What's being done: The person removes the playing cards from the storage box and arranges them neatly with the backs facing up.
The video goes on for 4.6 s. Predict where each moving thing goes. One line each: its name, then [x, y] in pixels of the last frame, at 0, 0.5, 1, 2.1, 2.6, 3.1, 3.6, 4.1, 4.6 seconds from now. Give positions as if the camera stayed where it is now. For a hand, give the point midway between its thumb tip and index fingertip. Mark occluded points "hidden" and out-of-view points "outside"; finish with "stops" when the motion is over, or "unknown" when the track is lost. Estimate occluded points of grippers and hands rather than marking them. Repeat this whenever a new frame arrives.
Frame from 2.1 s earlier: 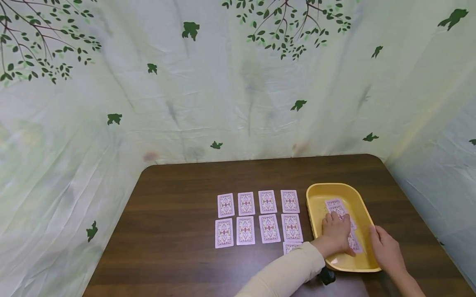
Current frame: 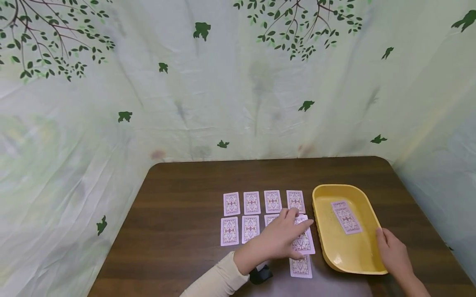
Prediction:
pink-backed playing card: [303, 237] [283, 261] [277, 264] [278, 262] [278, 261] [278, 261] [277, 257] stops
left hand: [302, 238] [281, 264] [276, 268] [275, 268] [275, 267] [275, 266] [310, 244] [348, 228] [349, 233]

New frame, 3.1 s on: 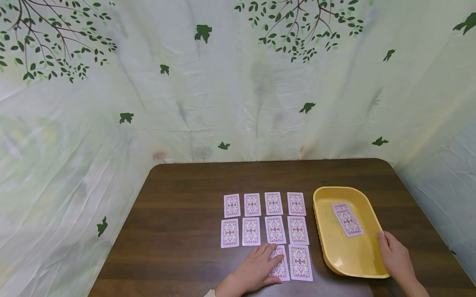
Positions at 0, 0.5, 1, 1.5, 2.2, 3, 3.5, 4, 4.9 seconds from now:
pink-backed playing card: [349, 222] [349, 222] [349, 222] [350, 222] [350, 222] [353, 229] [354, 238] stops
left hand: [276, 268] [311, 247] [349, 230] [350, 235] [349, 229] [348, 233] [348, 230] [357, 241] [354, 236]

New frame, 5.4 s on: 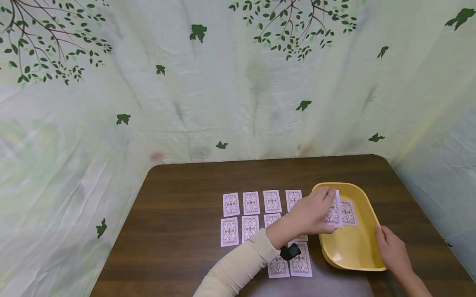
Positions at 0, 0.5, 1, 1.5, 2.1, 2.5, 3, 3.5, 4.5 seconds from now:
pink-backed playing card: [332, 209] [284, 225] [259, 236] [250, 248] [250, 259] stops
left hand: [327, 208] [281, 224] [258, 236] [249, 249] [249, 261] [249, 263] [250, 264] [250, 264] [288, 227]

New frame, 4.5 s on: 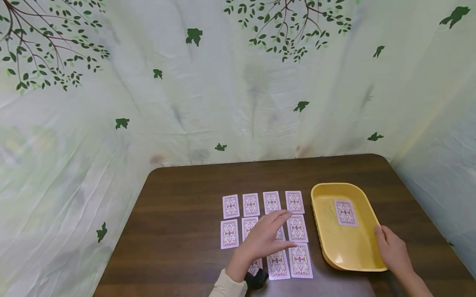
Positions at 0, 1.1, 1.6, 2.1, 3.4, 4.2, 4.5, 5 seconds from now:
pink-backed playing card: [345, 213] [345, 213] [347, 211] [350, 214] [350, 214] [317, 210] [276, 228] [232, 256]
left hand: [287, 228] [344, 213] [352, 210] [348, 213] [346, 219] [313, 206] [273, 226] [228, 255]

